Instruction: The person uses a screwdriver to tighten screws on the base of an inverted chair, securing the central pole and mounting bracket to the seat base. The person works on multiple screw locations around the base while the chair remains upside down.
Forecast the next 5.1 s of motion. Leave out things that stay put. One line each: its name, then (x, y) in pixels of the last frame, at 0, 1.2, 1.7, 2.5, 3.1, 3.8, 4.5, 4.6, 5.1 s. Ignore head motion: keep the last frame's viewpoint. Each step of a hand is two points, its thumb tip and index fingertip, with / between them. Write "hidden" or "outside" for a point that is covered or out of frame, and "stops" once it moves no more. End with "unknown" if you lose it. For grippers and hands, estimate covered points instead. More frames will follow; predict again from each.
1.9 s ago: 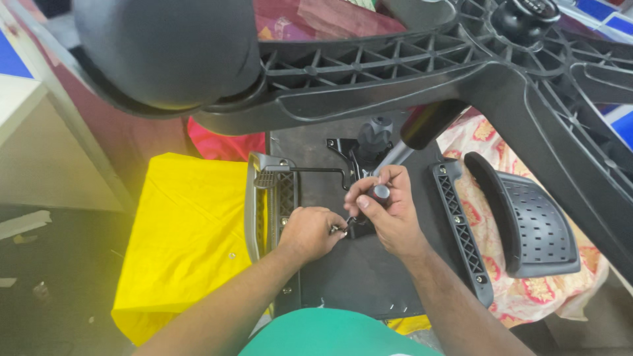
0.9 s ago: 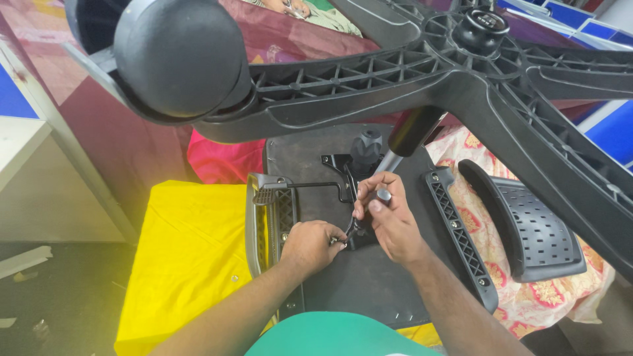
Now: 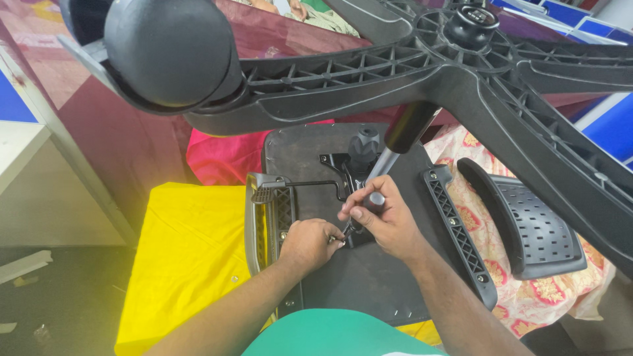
red and black screwdriver: (360, 215) (360, 213) (357, 211) (357, 217) (360, 215) (361, 211) (359, 213) (360, 218) (376, 184)
silver screw: (332, 238) (333, 239) (331, 239) (331, 238) (331, 240) (332, 240) (330, 238) (330, 238) (308, 169)
left hand: (340, 247)/(340, 240) (340, 246)/(338, 244) (338, 244)/(337, 243) (339, 244)/(335, 242) (338, 245)/(336, 244) (340, 245)/(335, 243) (336, 244)/(334, 243) (336, 244)/(334, 242) (305, 172)/(315, 173)
right hand: (357, 211)/(362, 195) (361, 217)/(360, 199) (365, 208)/(354, 183) (355, 221)/(354, 206) (362, 228)/(376, 211) (365, 217)/(367, 198) (363, 225)/(359, 201) (364, 228)/(359, 214) (388, 184)/(389, 167)

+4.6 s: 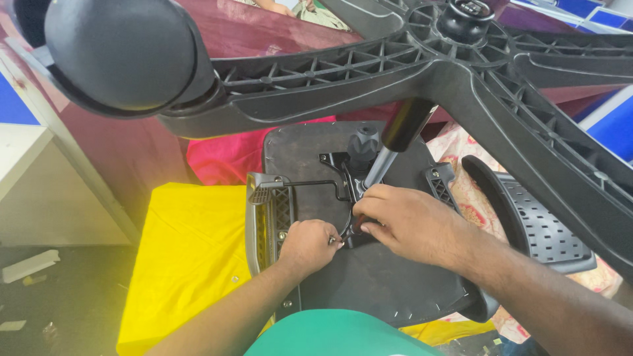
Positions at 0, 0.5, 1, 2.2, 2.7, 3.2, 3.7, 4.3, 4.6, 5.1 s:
red and black screwdriver: (360, 220) (376, 186) (372, 186) (379, 193) (379, 196) (377, 195) (378, 195) (378, 196) (376, 195) (386, 178)
silver screw: (332, 239) (311, 170) (304, 157) (317, 148) (318, 146) (321, 146) (324, 146) (323, 146) (324, 148) (319, 143)
left hand: (338, 246)/(336, 244) (308, 172)/(318, 173) (303, 149)/(312, 148) (317, 142)/(316, 146) (317, 146)/(316, 144) (320, 148)/(320, 145) stops
right hand: (364, 230)/(360, 216) (389, 186)/(391, 168) (384, 188)/(389, 172) (406, 194)/(412, 185) (403, 196)/(407, 186) (402, 195)/(406, 185) (403, 195)/(407, 185) (402, 196)/(406, 186) (400, 196)/(404, 185) (400, 178)/(417, 153)

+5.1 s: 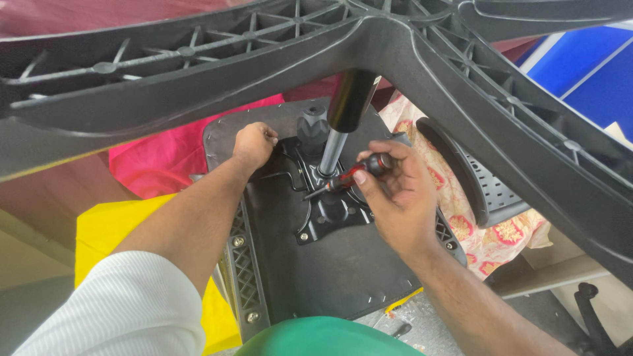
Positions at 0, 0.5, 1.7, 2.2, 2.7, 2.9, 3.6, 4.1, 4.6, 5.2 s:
red and black screwdriver: (344, 180) (283, 111) (275, 113) (268, 110) (269, 111) (273, 110) (270, 115) stops
right hand: (360, 177)/(374, 147) (279, 109)/(285, 90) (276, 89)/(278, 88) (266, 79)/(268, 96) (267, 77)/(267, 97) (274, 73)/(268, 92) (251, 89)/(264, 88) (268, 101)/(264, 85) (258, 87)/(264, 89) (268, 88)/(274, 94)

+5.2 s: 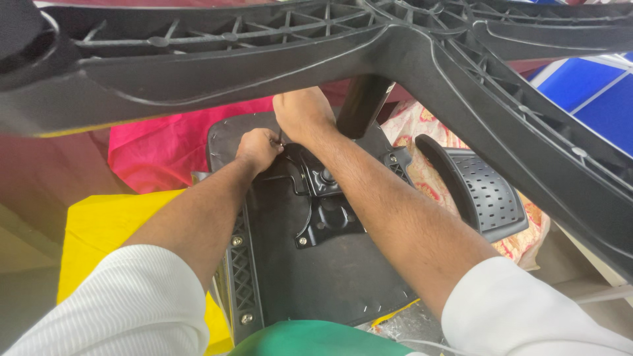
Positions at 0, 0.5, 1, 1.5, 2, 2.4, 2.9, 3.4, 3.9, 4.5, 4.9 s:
red and black screwdriver: (281, 121) (288, 129) (369, 215) (378, 234) (375, 236) (374, 238) (370, 238) stops
left hand: (280, 148)/(280, 142) (285, 148)/(278, 144) (290, 154)/(281, 147) (287, 149)/(272, 147) (281, 149)/(286, 146) (289, 149)/(284, 148) (284, 149)/(282, 150) (288, 153)/(284, 151) (291, 150)/(276, 155) (283, 150)/(284, 147) (294, 149)/(280, 144)
right hand: (280, 94)/(284, 99) (284, 136)/(286, 111) (396, 212)/(409, 196) (410, 230)/(417, 217) (404, 231)/(413, 217) (401, 232)/(409, 218) (397, 233)/(405, 219) (395, 234)/(403, 219) stops

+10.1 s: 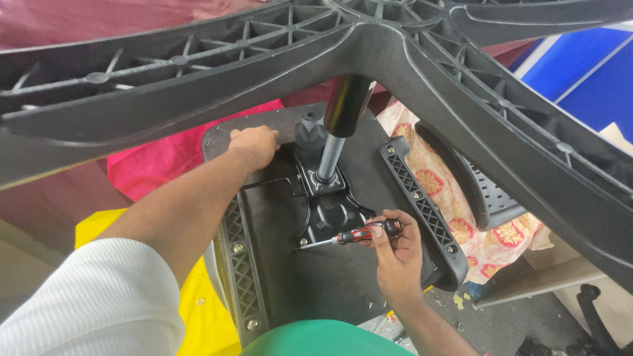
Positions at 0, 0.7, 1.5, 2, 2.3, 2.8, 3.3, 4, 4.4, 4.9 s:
left hand: (276, 146)/(275, 145) (278, 150)/(274, 144) (278, 145)/(274, 143) (270, 149)/(276, 143) (278, 146)/(264, 136) (290, 149)/(273, 135) (278, 155)/(269, 138) (278, 147)/(267, 148) (281, 141)/(266, 141) (280, 143)/(265, 150)

